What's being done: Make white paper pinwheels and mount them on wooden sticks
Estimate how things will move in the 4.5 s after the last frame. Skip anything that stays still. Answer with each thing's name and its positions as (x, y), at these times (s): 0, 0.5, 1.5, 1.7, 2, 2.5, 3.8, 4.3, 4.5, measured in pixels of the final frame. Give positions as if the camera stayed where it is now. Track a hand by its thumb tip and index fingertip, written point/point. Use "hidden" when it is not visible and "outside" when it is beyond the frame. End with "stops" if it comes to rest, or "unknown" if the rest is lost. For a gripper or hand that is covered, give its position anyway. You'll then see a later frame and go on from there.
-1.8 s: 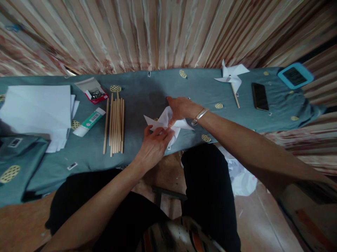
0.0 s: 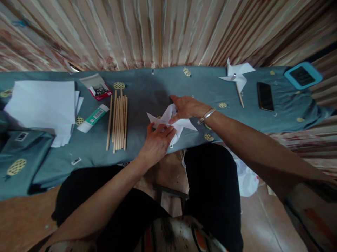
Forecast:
white paper pinwheel: (172, 125) (171, 125) (171, 125) (170, 124) (170, 124) (172, 121) (163, 118) (165, 119) (166, 119)
left hand: (169, 137)/(175, 133) (169, 138)/(176, 135) (168, 138)/(175, 135) (169, 138)/(175, 135) (169, 136)/(175, 132) (163, 123)/(150, 105) (162, 118)/(157, 116) (166, 120)/(161, 118) (166, 121)/(162, 118)
right hand: (170, 124)/(170, 102) (171, 125)/(170, 104) (173, 124)/(170, 99) (173, 123)/(171, 100) (172, 123)/(171, 102) (176, 122)/(183, 99) (180, 130)/(174, 127) (174, 124)/(173, 126) (173, 124)/(172, 127)

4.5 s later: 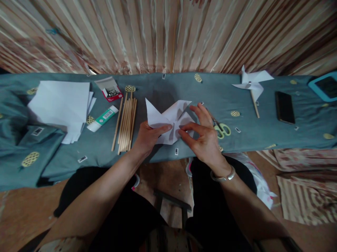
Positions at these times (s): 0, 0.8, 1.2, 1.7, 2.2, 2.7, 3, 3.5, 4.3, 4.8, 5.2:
white paper pinwheel: (174, 125) (173, 125) (173, 124) (168, 118) (162, 115) (88, 77) outside (17, 64) (40, 66) (32, 65) (93, 80)
left hand: (174, 127)/(170, 124) (174, 127)/(170, 124) (173, 127)/(169, 123) (168, 121)/(162, 117) (163, 118)/(158, 115) (95, 82)/(83, 76) (21, 70)/outside (30, 71)/(3, 58) (48, 72)/(27, 59) (46, 72)/(21, 57) (100, 84)/(85, 81)
right hand: (181, 131)/(180, 134) (180, 131)/(178, 135) (180, 130)/(178, 133) (188, 127)/(185, 130) (199, 112)/(196, 112) (157, 119)/(152, 116) (118, 97)/(118, 102) (112, 91)/(110, 93) (107, 93)/(100, 90) (112, 90)/(111, 94) (161, 107)/(161, 108)

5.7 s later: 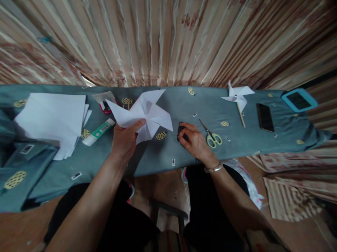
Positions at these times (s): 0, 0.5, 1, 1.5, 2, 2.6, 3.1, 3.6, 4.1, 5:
white paper pinwheel: (145, 117) (152, 123) (161, 127) (158, 131) (158, 132) (158, 132) stops
small metal thumbtack: (161, 127) (166, 131) (170, 135) (160, 134) (161, 134) (161, 135) stops
left hand: (148, 121)/(139, 116) (153, 126)/(147, 121) (162, 131)/(158, 126) (160, 134)/(157, 131) (159, 135)/(157, 133) (160, 136)/(158, 133) stops
right hand: (180, 136)/(178, 139) (179, 137)/(176, 138) (174, 137)/(172, 137) (165, 136)/(162, 137) (166, 136)/(163, 137) (165, 136)/(164, 138) (166, 137)/(164, 139) (166, 138)/(164, 139) (166, 138)/(167, 137) (163, 139)/(182, 112)

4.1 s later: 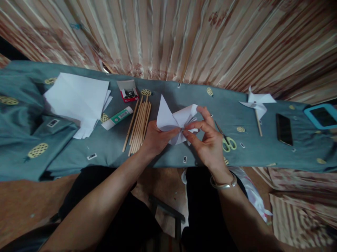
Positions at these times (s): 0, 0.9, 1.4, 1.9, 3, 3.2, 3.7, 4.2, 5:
right hand: (184, 131)/(186, 131) (182, 132)/(205, 107) (183, 132)/(203, 108) (184, 132)/(201, 111) (184, 132)/(200, 112) (184, 132)/(199, 112) (184, 132)/(198, 112) (183, 132)/(196, 112) (182, 130)/(192, 116)

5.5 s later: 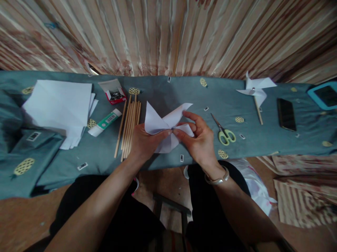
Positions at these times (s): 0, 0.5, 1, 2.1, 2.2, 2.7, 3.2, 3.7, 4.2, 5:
white paper pinwheel: (170, 129) (170, 129) (170, 128) (170, 130) (170, 129) (172, 129) (174, 131) (178, 133) (180, 134) (185, 134)
small metal thumbtack: (172, 130) (172, 129) (172, 129) (172, 130) (172, 130) (174, 130) (176, 132) (179, 132) (182, 135) hidden
left hand: (171, 131)/(166, 129) (171, 131)/(167, 128) (171, 130)/(166, 129) (173, 132)/(167, 127) (173, 132)/(167, 127) (175, 133)/(169, 127) (180, 134)/(173, 126) (183, 136)/(175, 130) (187, 138)/(179, 131) (140, 114)/(143, 111)
right hand: (173, 130)/(182, 114) (173, 129)/(181, 115) (172, 130)/(179, 115) (174, 130)/(179, 117) (173, 130)/(179, 117) (175, 130)/(182, 116) (178, 132)/(184, 116) (180, 131)/(194, 109) (183, 134)/(189, 119) (191, 135)/(198, 119)

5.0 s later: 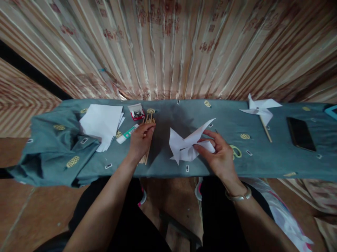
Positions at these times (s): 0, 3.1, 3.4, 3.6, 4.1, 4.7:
white paper pinwheel: (190, 145) hidden (219, 160) (212, 147) (204, 141) (206, 143)
wooden stick: hidden (210, 155) (205, 151) (197, 147) (190, 145) (190, 146)
left hand: (155, 128)/(157, 126) (189, 155)/(198, 153) (185, 154)/(196, 152) (185, 151)/(193, 151) (182, 150)/(188, 148) (182, 151)/(188, 151)

